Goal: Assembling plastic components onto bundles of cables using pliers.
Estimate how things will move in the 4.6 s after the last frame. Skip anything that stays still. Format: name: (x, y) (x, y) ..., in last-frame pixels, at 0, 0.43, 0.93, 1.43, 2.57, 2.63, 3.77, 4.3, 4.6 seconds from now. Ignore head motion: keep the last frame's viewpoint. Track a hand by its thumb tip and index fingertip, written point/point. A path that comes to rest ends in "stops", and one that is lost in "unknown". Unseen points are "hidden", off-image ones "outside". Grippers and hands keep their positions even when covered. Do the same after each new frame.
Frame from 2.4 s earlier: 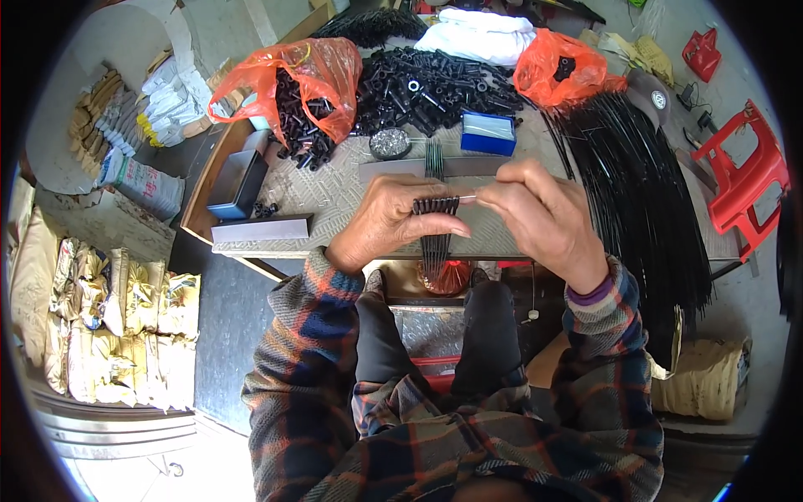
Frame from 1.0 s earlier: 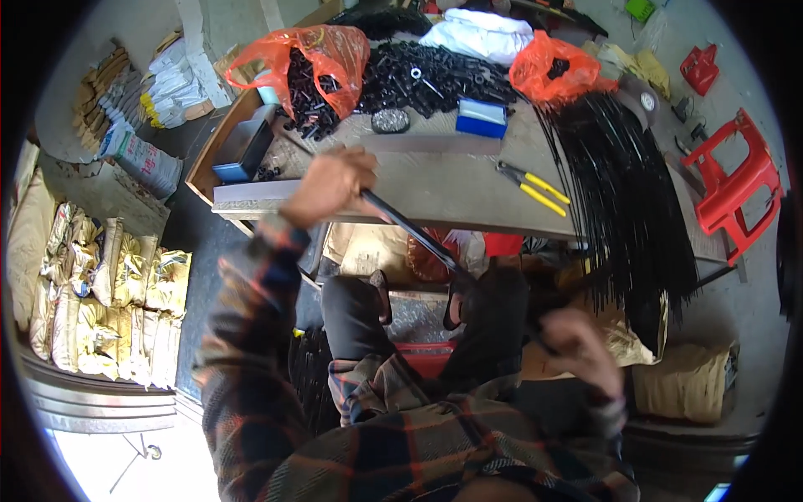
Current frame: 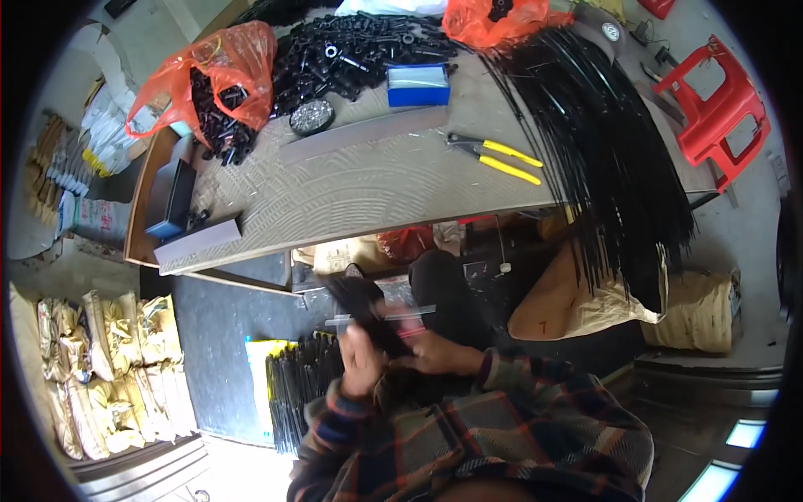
bundle of thin black rods threaded with wire: (376, 326) (371, 355) (402, 322) (394, 313) (390, 332) (380, 334) (405, 366) stops
short black plastic cap: hidden hidden hidden hidden (275, 158) (273, 158) (365, 287) stops
long black plastic sleeve: hidden hidden hidden (322, 83) (290, 149) (289, 153) (375, 248) stops
left hand: (360, 320)/(389, 315) (360, 335)/(414, 307) (388, 287)/(399, 290) (379, 286)/(389, 290) (368, 282)/(385, 286) (348, 285)/(373, 284) (379, 320)/(373, 306) (385, 325)/(367, 299) (387, 322)/(369, 296)
right hand: (396, 360)/(396, 354) (419, 326)/(396, 346) (358, 93)/(361, 80) (292, 79)/(293, 71) (291, 159)/(280, 156) (285, 172)/(271, 162) (350, 272)/(350, 272) (345, 284)/(352, 275) (347, 284)/(359, 271)

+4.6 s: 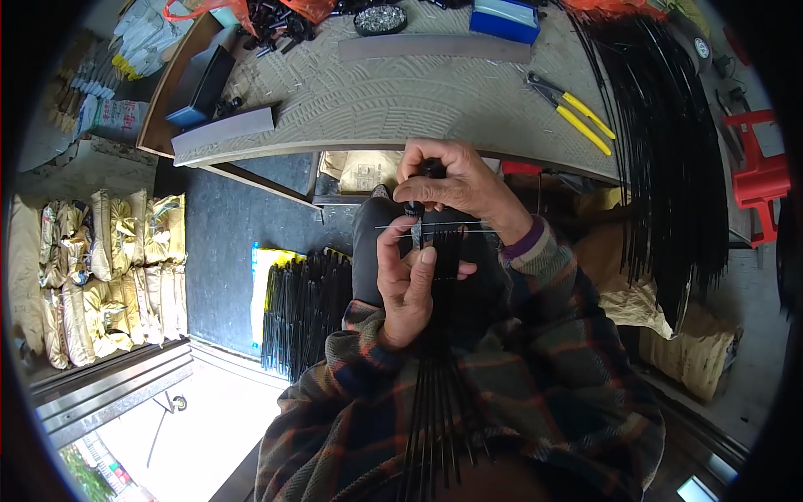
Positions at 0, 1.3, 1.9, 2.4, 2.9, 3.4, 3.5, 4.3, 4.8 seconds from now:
bundle of thin black rods threaded with wire: (439, 307) (433, 306) (429, 301) (432, 308) (427, 315) (425, 311) (424, 312) (432, 301) (429, 305)
short black plastic cap: (414, 207) (405, 214) (399, 212) (390, 217) (376, 221) (374, 223) (371, 223) (425, 221) (416, 222)
long black plastic sleeve: (433, 169) hidden (498, 225) (451, 241) (453, 254) (445, 252) (439, 249) (408, 179) (411, 176)
left hand: (428, 252)/(413, 219) (419, 245)/(407, 214) (409, 241)/(393, 216) (403, 248)/(390, 224) (386, 250)/(374, 232) (376, 246)/(382, 229) (371, 248)/(378, 230) (423, 239)/(419, 220) (417, 237)/(415, 211)
right hand: (395, 198)/(411, 187) (410, 204)/(410, 201) (464, 206)/(458, 207) (407, 257)/(409, 238) (403, 266)/(405, 250) (402, 262)/(401, 249) (399, 258)/(396, 245) (394, 190)/(375, 160) (394, 186)/(394, 158)

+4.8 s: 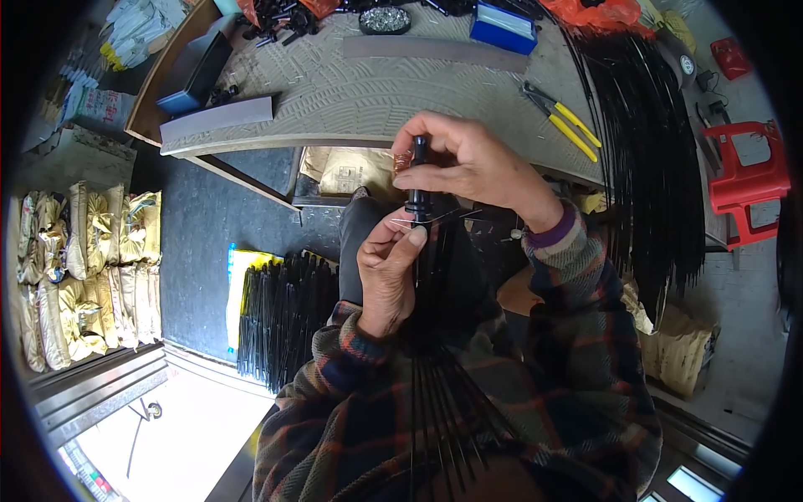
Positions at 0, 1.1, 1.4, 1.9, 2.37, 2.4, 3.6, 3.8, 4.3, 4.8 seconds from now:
bundle of thin black rods threaded with wire: (432, 301) (421, 302) (417, 301) (413, 301) (413, 305) (412, 306) (330, 265) (327, 272) (344, 284) (331, 284)
short black plastic cap: (419, 220) (392, 223) (373, 228) (358, 232) (353, 235) (353, 236) hidden hidden hidden hidden
long black plastic sleeve: (419, 173) (386, 185) (359, 190) (337, 196) (332, 196) (331, 197) (284, 213) (274, 223) (278, 223) (267, 235)
left hand: (420, 234)/(417, 208) (396, 239)/(392, 214) (373, 239)/(379, 211) (347, 243)/(365, 211) (344, 243)/(361, 206) (343, 244)/(361, 206) (304, 243)/(300, 222) (293, 252)/(293, 231) (307, 259)/(299, 228) (289, 259)/(292, 241)
right hand: (402, 182)/(402, 155) (388, 222)/(404, 135) (389, 241)/(430, 178) (386, 242)/(376, 232) (377, 254)/(371, 240) (377, 254)/(372, 240) (329, 255)/(328, 232) (323, 254)/(322, 233) (316, 261)/(316, 240) (318, 269)/(326, 255)

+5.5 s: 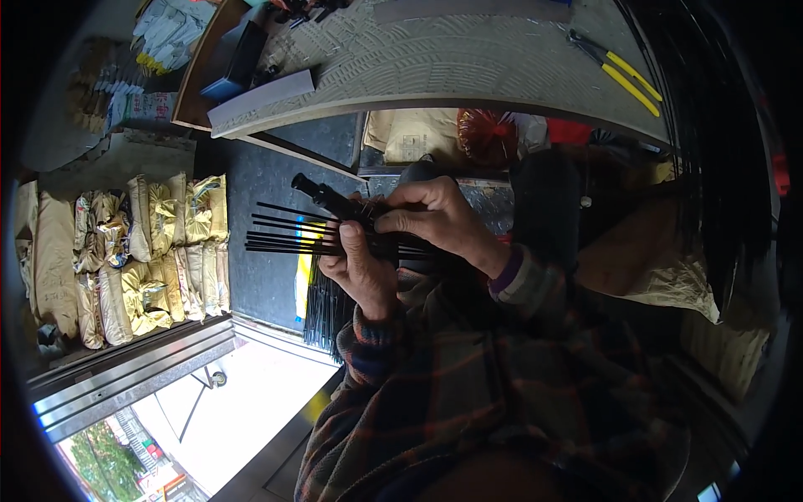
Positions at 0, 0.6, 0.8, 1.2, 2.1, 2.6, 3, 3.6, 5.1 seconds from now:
bundle of thin black rods threaded with wire: (391, 247) (389, 251) (389, 253) (386, 252) (382, 264) (370, 255) (405, 221) (394, 232) (415, 299)
long black plastic sleeve: (325, 197) (312, 212) (313, 212) (311, 217) (311, 243) (346, 233) (409, 207) (404, 219) (424, 300)
yellow-handled pliers: (617, 69) (617, 69) (617, 69) (617, 69) (617, 69) (617, 69) (601, 60) (506, 175) (516, 280)
left hand: (347, 224)/(355, 197) (323, 233)/(348, 205) (326, 237)/(347, 208) (320, 243)/(351, 213) (331, 266)/(368, 230) (410, 232)/(394, 221) (443, 207)/(436, 198) (447, 219)/(433, 213) (469, 329)/(474, 259)
right hand: (379, 229)/(375, 218) (376, 243)/(382, 226) (379, 241)/(383, 228) (373, 240)/(376, 229) (376, 254)/(382, 227) (394, 238)/(392, 216) (596, 64)/(608, 57) (532, 166)/(526, 149) (554, 321)/(538, 268)

